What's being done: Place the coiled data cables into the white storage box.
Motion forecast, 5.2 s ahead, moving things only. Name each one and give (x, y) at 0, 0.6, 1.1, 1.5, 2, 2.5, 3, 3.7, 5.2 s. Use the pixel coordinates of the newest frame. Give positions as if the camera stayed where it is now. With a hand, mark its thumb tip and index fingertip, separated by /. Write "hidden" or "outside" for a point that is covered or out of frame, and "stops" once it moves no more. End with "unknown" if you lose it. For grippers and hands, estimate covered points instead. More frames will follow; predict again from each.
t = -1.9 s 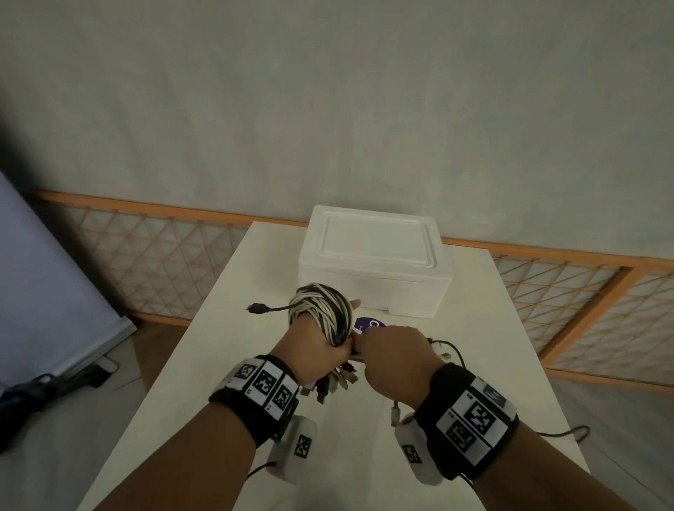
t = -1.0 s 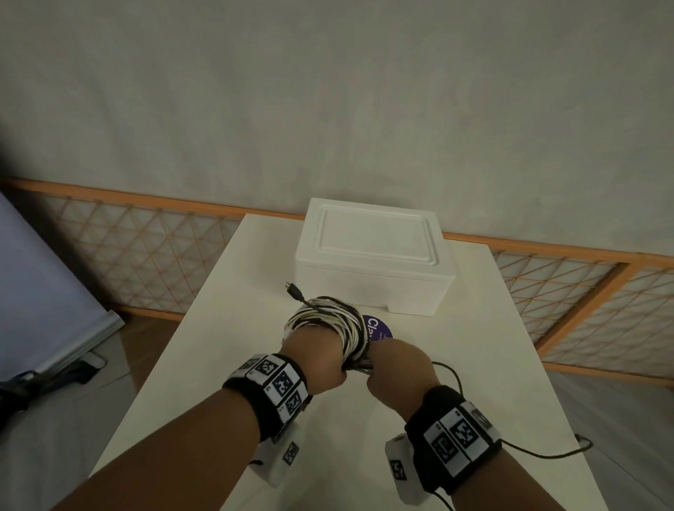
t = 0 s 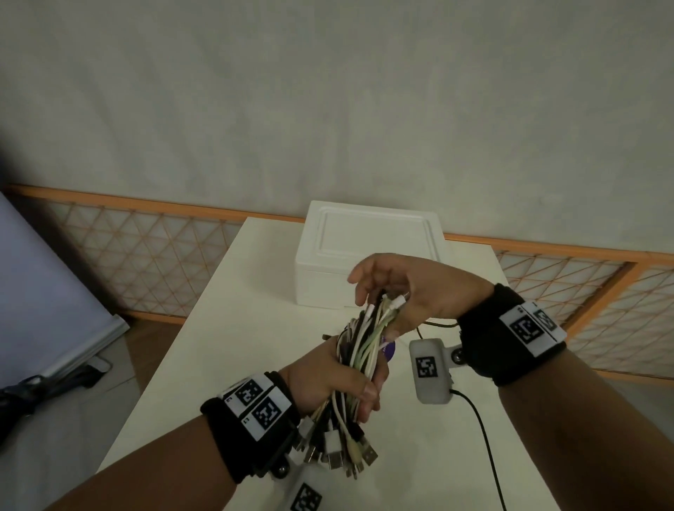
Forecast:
bundle of black and white data cables: (353, 374) (364, 387) (350, 367) (324, 321) (317, 325) (315, 339) (315, 330) (333, 382) (304, 323)
left hand: (378, 393)/(381, 383) (394, 411)/(396, 404) (378, 370)/(378, 361) (342, 311)/(352, 305) (334, 314)/(337, 308) (337, 337)/(334, 326) (337, 313)/(331, 309) (359, 342)/(379, 363) (330, 317)/(324, 324)
right hand: (383, 340)/(353, 295) (356, 309)/(350, 310) (371, 272)/(343, 294) (355, 338)/(345, 335) (344, 368)/(342, 361) (355, 352)/(348, 356) (372, 367)/(377, 377) (343, 352)/(335, 334) (348, 305)/(352, 305)

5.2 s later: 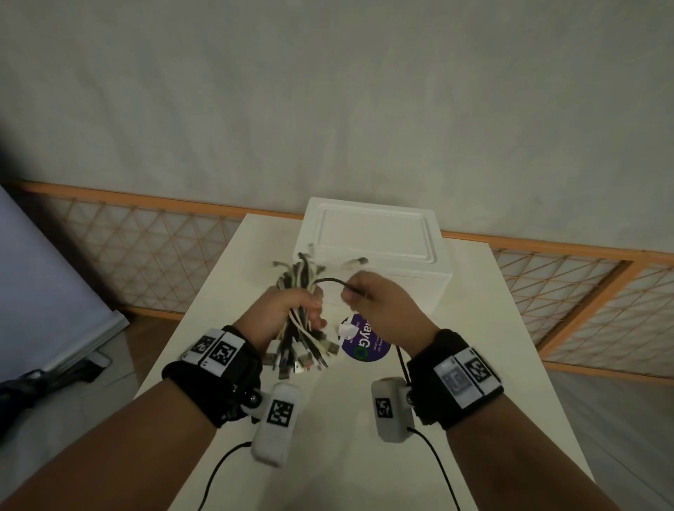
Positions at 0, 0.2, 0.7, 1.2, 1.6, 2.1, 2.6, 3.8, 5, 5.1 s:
bundle of black and white data cables: (300, 314) (327, 334) (316, 320) (302, 310) (325, 365) (325, 371) (328, 350) (330, 346) (310, 332) (311, 335)
left hand: (325, 308)/(320, 315) (355, 334)/(353, 343) (338, 293)/(344, 295) (310, 291)/(322, 277) (347, 358)/(347, 352) (344, 384)/(357, 372) (349, 357)/(352, 340) (332, 346)/(337, 342) (292, 295)/(314, 313) (298, 302)/(313, 327)
right hand: (343, 297)/(347, 297) (365, 289)/(362, 266) (372, 283)/(366, 286) (341, 354)/(336, 331) (343, 321)/(300, 282) (338, 366)/(324, 320) (345, 324)/(337, 312) (327, 335)/(318, 332) (345, 366)/(336, 355) (342, 360)/(334, 338)

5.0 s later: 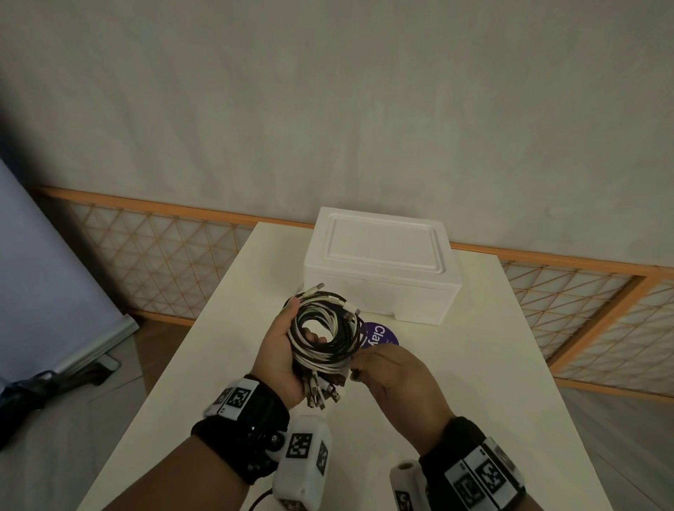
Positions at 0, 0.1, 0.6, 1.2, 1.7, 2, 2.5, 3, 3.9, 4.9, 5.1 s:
bundle of black and white data cables: (322, 337) (323, 340) (324, 334) (319, 317) (335, 353) (343, 364) (356, 350) (357, 347) (344, 352) (337, 362) (336, 387)
left hand: (305, 300)/(327, 318) (310, 308)/(325, 333) (309, 303)/(326, 324) (322, 324)/(328, 337) (333, 356)/(324, 354) (337, 371)/(332, 366) (354, 416)/(346, 311) (382, 399)/(343, 307) (345, 344)/(350, 353) (337, 363)/(334, 356) (332, 374)/(329, 366)
right hand: (356, 372)/(347, 361) (353, 366)/(345, 343) (330, 368)/(333, 358) (312, 358)/(314, 340) (338, 335)/(322, 295) (345, 347)/(343, 338) (360, 343)/(368, 340) (359, 344)/(364, 337) (347, 346)/(354, 336) (337, 351)/(344, 348) (336, 365)/(342, 361)

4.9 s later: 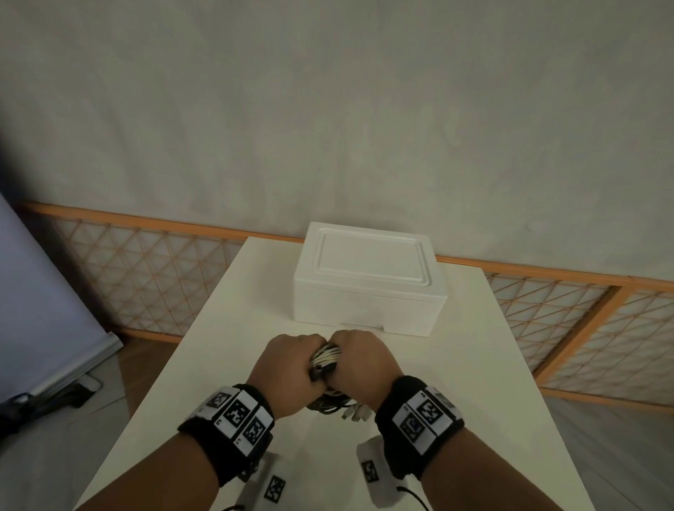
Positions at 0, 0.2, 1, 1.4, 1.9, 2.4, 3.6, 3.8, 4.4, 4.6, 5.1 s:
bundle of black and white data cables: (326, 374) (326, 400) (329, 341) (315, 325) (245, 324) (255, 307) (321, 266) (324, 256) (315, 289) (313, 295) (320, 299)
white storage box drawer: (368, 310) (368, 310) (368, 310) (368, 310) (371, 308) (380, 371) (359, 368) (359, 368) (375, 363) stops
left hand: (326, 375)/(324, 369) (322, 387)/(319, 379) (323, 350)/(320, 352) (315, 359)/(313, 361) (237, 362)/(231, 366) (254, 348)/(251, 350) (312, 284)/(303, 288) (299, 298)/(278, 297) (332, 363)/(306, 324) stops
right hand: (327, 363)/(334, 360) (326, 378)/(332, 374) (329, 354)/(328, 337) (322, 358)/(314, 348) (352, 313)/(354, 311) (357, 390)/(357, 389) (346, 292)/(353, 287) (347, 285)/(353, 280) (330, 328)/(335, 322) (327, 336)/(327, 328) (341, 340)/(333, 325)

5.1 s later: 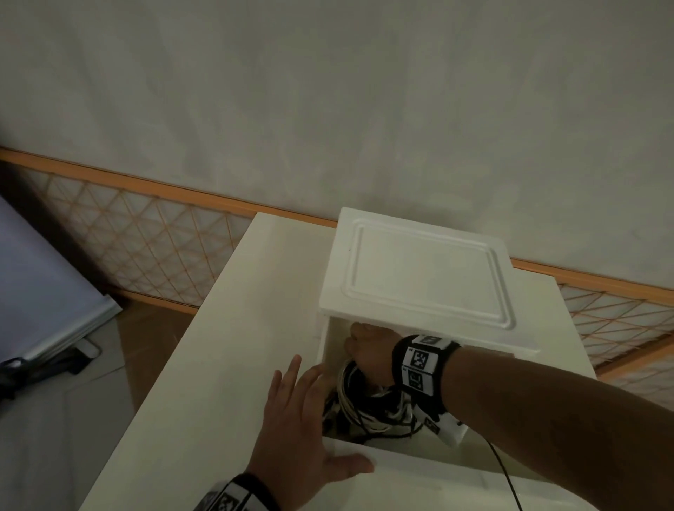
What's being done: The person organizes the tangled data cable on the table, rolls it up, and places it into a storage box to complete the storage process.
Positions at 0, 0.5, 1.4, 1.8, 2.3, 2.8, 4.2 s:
bundle of black and white data cables: (371, 402) (373, 415) (373, 417) (392, 439) outside outside hidden
white storage box drawer: (442, 479) (444, 481) (444, 478) (437, 482) (426, 479) (424, 417) (421, 349)
left hand: (374, 469)/(334, 380) (374, 466)/(335, 380) (374, 468)/(337, 382) (369, 464)/(336, 388) (291, 479)/(280, 469) (332, 378)/(347, 389) (362, 369)/(317, 326)
right hand: (377, 391)/(366, 363) (373, 374)/(350, 350) (357, 415)/(332, 367) (363, 355)/(342, 339) (561, 490)/outside (577, 411)/(503, 414) (499, 344)/(485, 349)

